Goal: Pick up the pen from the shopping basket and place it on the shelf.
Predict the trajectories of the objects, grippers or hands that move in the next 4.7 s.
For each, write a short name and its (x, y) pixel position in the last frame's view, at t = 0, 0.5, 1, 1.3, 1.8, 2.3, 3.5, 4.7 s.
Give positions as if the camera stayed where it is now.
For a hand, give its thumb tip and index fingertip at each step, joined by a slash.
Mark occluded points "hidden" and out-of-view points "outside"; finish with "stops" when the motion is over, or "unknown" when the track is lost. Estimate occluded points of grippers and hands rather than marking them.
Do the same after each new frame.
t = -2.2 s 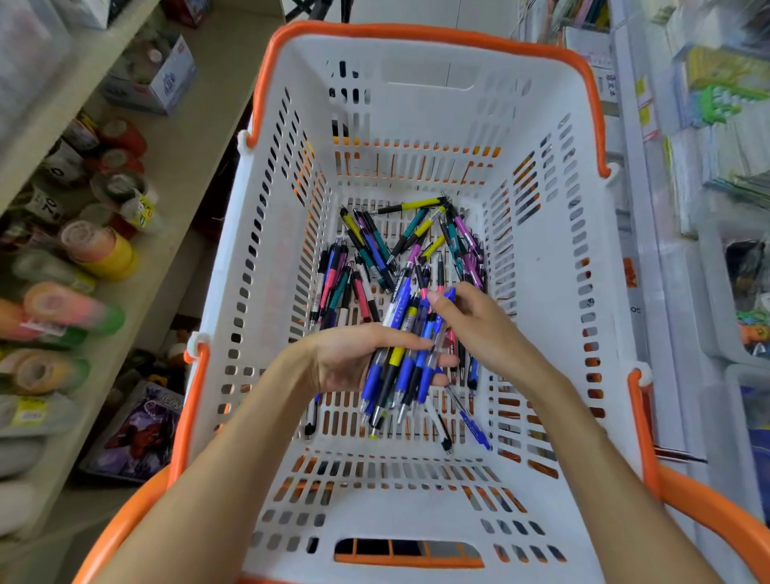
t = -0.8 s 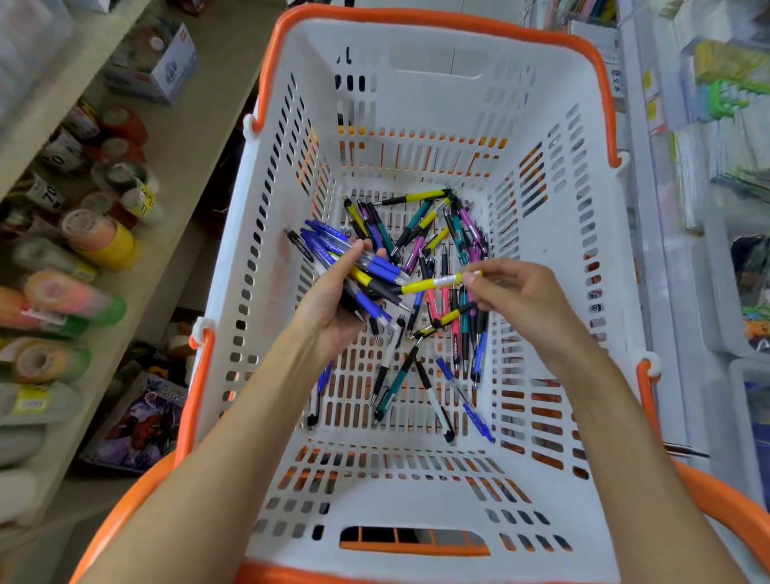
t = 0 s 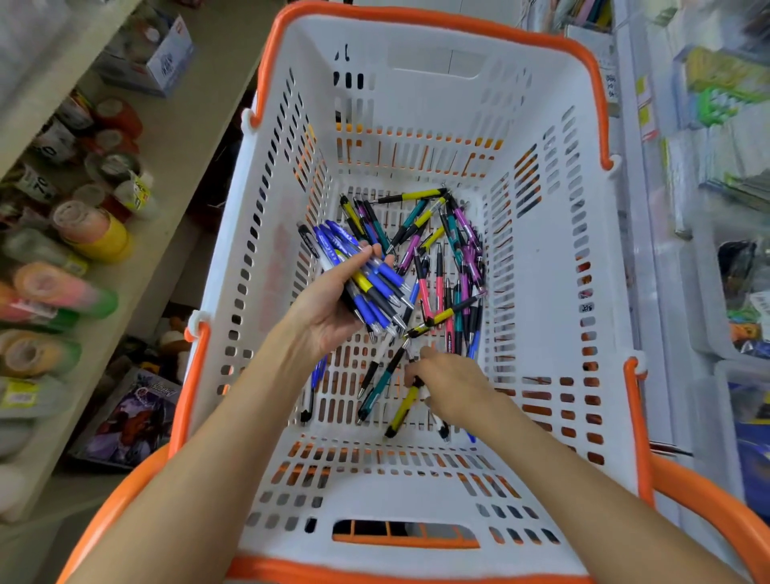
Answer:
bunch of blue and yellow pens: (359, 279) (349, 279) (375, 286) (378, 279) (378, 291) (407, 324) (406, 334) outside
yellow pen: (405, 406) (421, 301) (409, 282) (418, 276) (403, 276) (433, 325) (442, 338) outside
white pen: hidden hidden hidden hidden (354, 268) (396, 299) (400, 292) hidden
left hand: (377, 253)/(388, 249) (377, 262)/(384, 260) (402, 282)/(425, 278) (399, 287)/(427, 283) (416, 279)/(420, 281) (445, 338)/(448, 327) (429, 338)/(452, 343) unknown
right hand: (435, 389)/(406, 377) (415, 318)/(412, 312) (412, 289)/(412, 277) (415, 282)/(422, 277) (413, 285)/(408, 266) (399, 290)/(405, 295) (432, 300)/(438, 312) outside

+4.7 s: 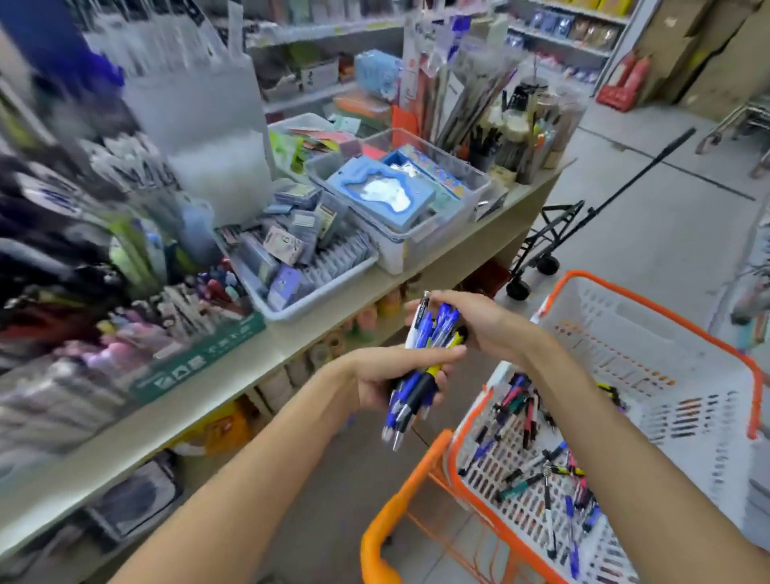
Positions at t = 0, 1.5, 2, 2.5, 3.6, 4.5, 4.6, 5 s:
bunch of blue and yellow pens: (421, 365) outside outside outside outside outside outside outside
yellow pen: (443, 359) (21, 29) (30, 110) hidden hidden hidden hidden hidden
blue pen: hidden hidden hidden hidden outside (74, 78) (79, 75) hidden
white pen: (415, 331) outside outside outside outside outside outside outside
left hand: (464, 353)/(448, 365) outside outside outside outside outside outside outside/(5, 106)
right hand: (429, 294)/(406, 309) (41, 9)/(25, 3) (14, 77)/(43, 89) (8, 103)/(25, 107) outside (43, 80)/(76, 74) (50, 80)/(79, 67) outside

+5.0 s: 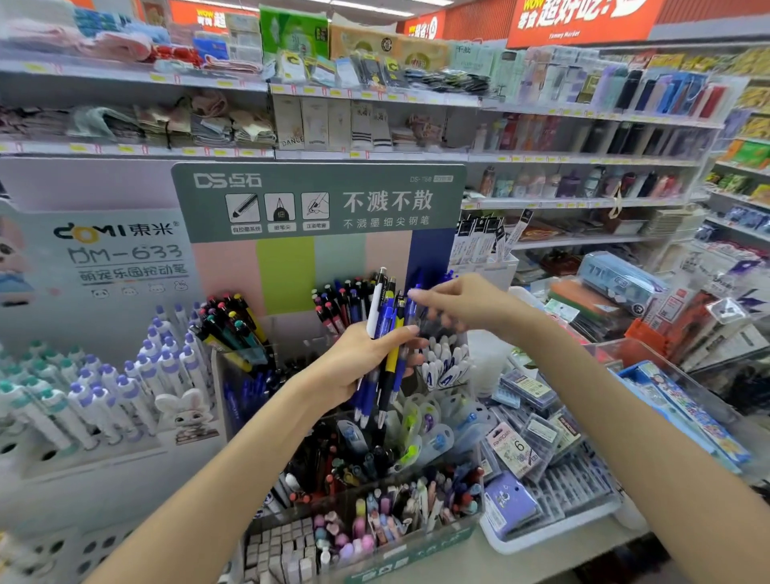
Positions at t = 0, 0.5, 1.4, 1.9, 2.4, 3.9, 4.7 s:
bunch of blue and yellow pens: (381, 349) (360, 346) (375, 349) (351, 322) (308, 335) (321, 347) (355, 350)
blue pen: (405, 337) (469, 271) hidden hidden hidden hidden hidden
blue pen with black grip: hidden hidden (394, 333) (415, 280) (402, 299) hidden hidden
white pen: (374, 307) (350, 307) (370, 316) (353, 290) (300, 305) (321, 309) (352, 302)
left hand: (417, 326)/(420, 331) (391, 315)/(396, 322) (420, 338)/(414, 347) (396, 315)/(380, 332) (348, 319)/(337, 338) (359, 317)/(348, 337) (373, 307)/(386, 322)
right hand: (408, 291)/(418, 313) (483, 256)/(476, 263) (406, 314)/(399, 321) (440, 257)/(434, 260) (404, 276)/(405, 273) (395, 278)/(402, 272) (441, 272)/(433, 272)

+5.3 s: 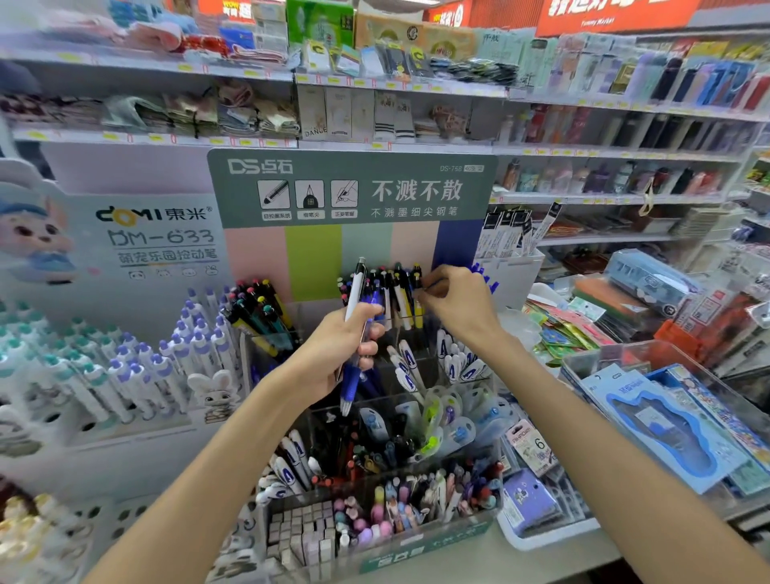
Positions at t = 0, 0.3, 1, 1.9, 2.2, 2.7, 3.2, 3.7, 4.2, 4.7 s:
bunch of blue and yellow pens: (357, 337) (359, 341) (371, 346) (376, 330) (381, 335) (388, 334) hidden hidden hidden hidden
clear blue pen: hidden hidden (499, 268) (480, 249) (465, 282) (468, 282) hidden hidden hidden hidden
clear blue pen: hidden hidden (366, 375) (382, 328) (387, 332) (394, 331) (447, 294) (487, 290) (507, 298) (511, 290)
white pen: (355, 294) (361, 294) (378, 304) (373, 294) (379, 297) (388, 298) (397, 285) (427, 218) (417, 278) hidden
left hand: (378, 305)/(383, 315) (373, 316)/(384, 324) (394, 312)/(413, 317) (389, 309)/(401, 315) (395, 315)/(403, 322) (406, 307)/(424, 313) (408, 290)/(426, 296) (431, 219)/(436, 225) (421, 268)/(414, 226) (412, 290)/(411, 266)
right hand: (415, 291)/(420, 283) (402, 270)/(414, 276) (515, 256)/(513, 250) (487, 229)/(483, 229) (474, 273)/(474, 272) (460, 271)/(478, 258) (474, 261)/(463, 261) (518, 255)/(507, 255) (537, 266)/(526, 264) (547, 253)/(536, 252)

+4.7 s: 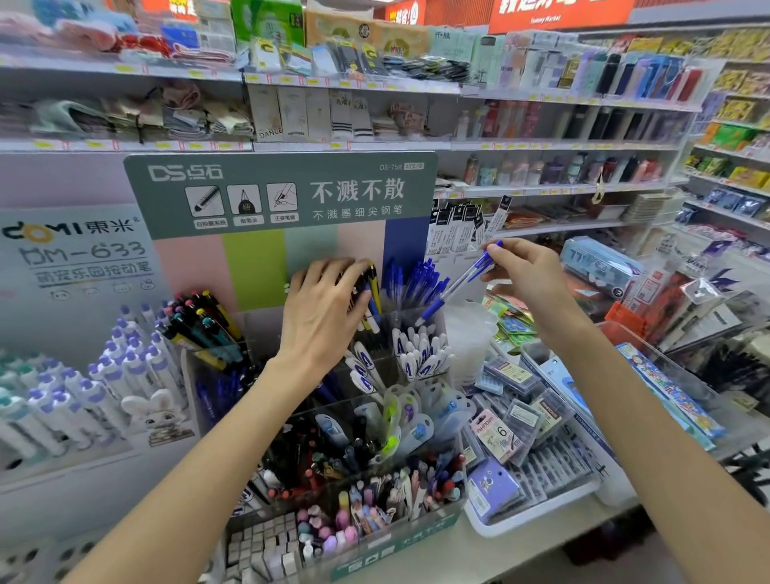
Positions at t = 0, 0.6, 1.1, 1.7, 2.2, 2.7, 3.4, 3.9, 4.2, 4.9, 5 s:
clear blue pen: (458, 284) (419, 284) (412, 288) hidden hidden hidden hidden hidden hidden hidden hidden
left hand: (361, 291)/(359, 267) (312, 340)/(319, 327) (332, 343)/(341, 331) (454, 461)/(463, 449) outside outside outside outside outside outside outside
right hand: (489, 247)/(479, 246) (419, 259)/(424, 256) (412, 281)/(416, 258) (517, 511)/(509, 510) outside outside outside outside outside outside outside

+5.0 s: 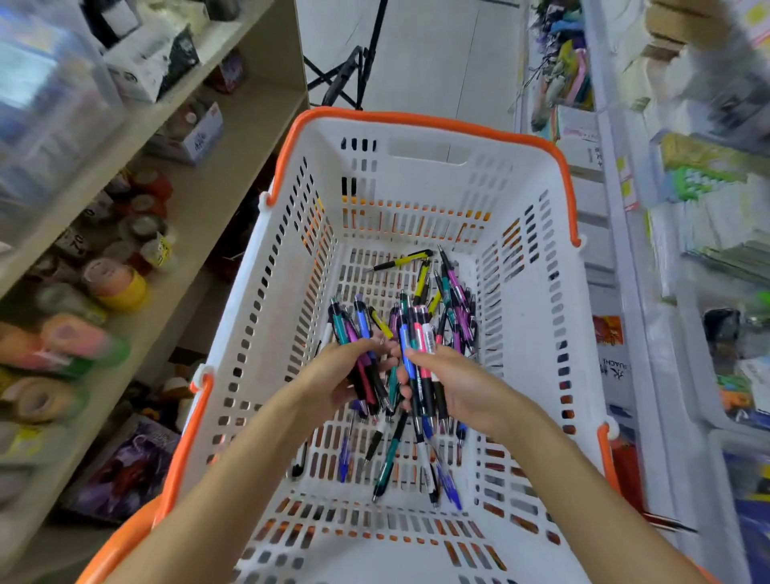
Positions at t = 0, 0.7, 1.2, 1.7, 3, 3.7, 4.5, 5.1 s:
bunch of multicolored pens: (387, 359) (386, 375) (385, 378) (387, 378) (379, 403) (341, 343) (380, 406) (377, 395)
teal pen: hidden hidden hidden hidden (440, 320) (371, 329) (414, 411) (400, 400)
left hand: (381, 343)/(393, 349) (387, 373)/(398, 384) (406, 375)/(396, 396) (402, 374)/(410, 397) (408, 417)/(407, 416) (369, 334)/(368, 329) (409, 414)/(415, 412) (387, 381)/(403, 404)
right hand: (400, 352)/(392, 354) (401, 340)/(381, 339) (389, 341)/(401, 346) (391, 326)/(393, 333) (470, 295)/(464, 296) (376, 367)/(387, 349) (385, 357)/(387, 356) (395, 350)/(402, 361)

